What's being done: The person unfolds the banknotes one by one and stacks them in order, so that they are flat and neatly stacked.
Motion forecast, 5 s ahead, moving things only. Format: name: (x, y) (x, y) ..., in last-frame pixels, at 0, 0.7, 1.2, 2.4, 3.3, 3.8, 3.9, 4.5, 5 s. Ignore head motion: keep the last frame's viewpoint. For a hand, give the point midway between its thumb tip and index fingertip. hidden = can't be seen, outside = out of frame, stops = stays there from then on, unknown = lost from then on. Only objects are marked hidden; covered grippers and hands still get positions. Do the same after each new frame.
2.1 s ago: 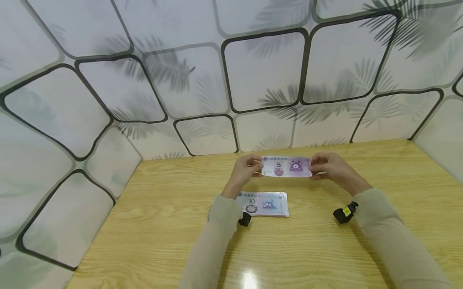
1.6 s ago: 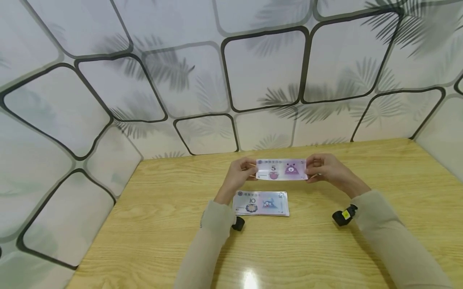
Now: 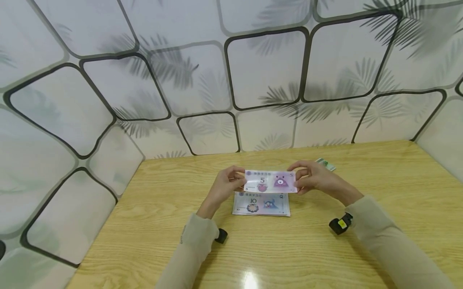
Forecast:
purple 5 banknote: (270, 181) (263, 180) (262, 187) (258, 197) (265, 197) stops
left hand: (246, 176) (242, 177) (242, 179) (239, 185) (255, 172) (271, 166) (274, 166) (287, 164) (292, 165)
right hand: (291, 178) (284, 180) (282, 182) (278, 189) (302, 169) (316, 160) (318, 160) (325, 157) (329, 154)

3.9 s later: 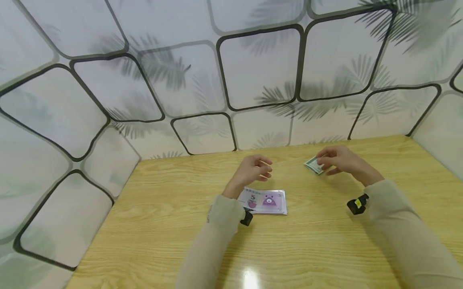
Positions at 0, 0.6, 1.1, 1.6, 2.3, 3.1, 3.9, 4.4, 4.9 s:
green 2 banknote: (314, 165) (314, 165) (314, 165) (314, 165) (310, 165) (304, 169) (301, 162) (295, 158) (292, 161)
left hand: (271, 166) (284, 165) (289, 165) (295, 164) (299, 162) (297, 160) (282, 160) (274, 156) (270, 158)
right hand: (316, 159) (322, 156) (326, 153) (325, 153) (317, 157) (310, 158) (316, 154) (314, 155) (312, 157)

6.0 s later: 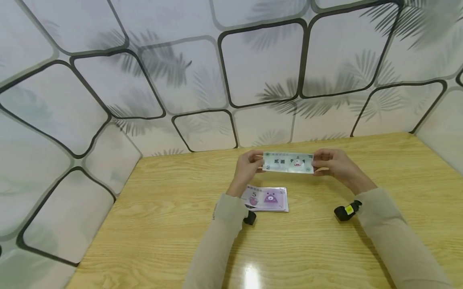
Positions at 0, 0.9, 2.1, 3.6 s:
green 2 banknote: (288, 162) (279, 167) (270, 178) (261, 195)
left hand: (264, 157) (256, 159) (246, 169) (241, 182)
right hand: (310, 161) (301, 168) (292, 179) (284, 187)

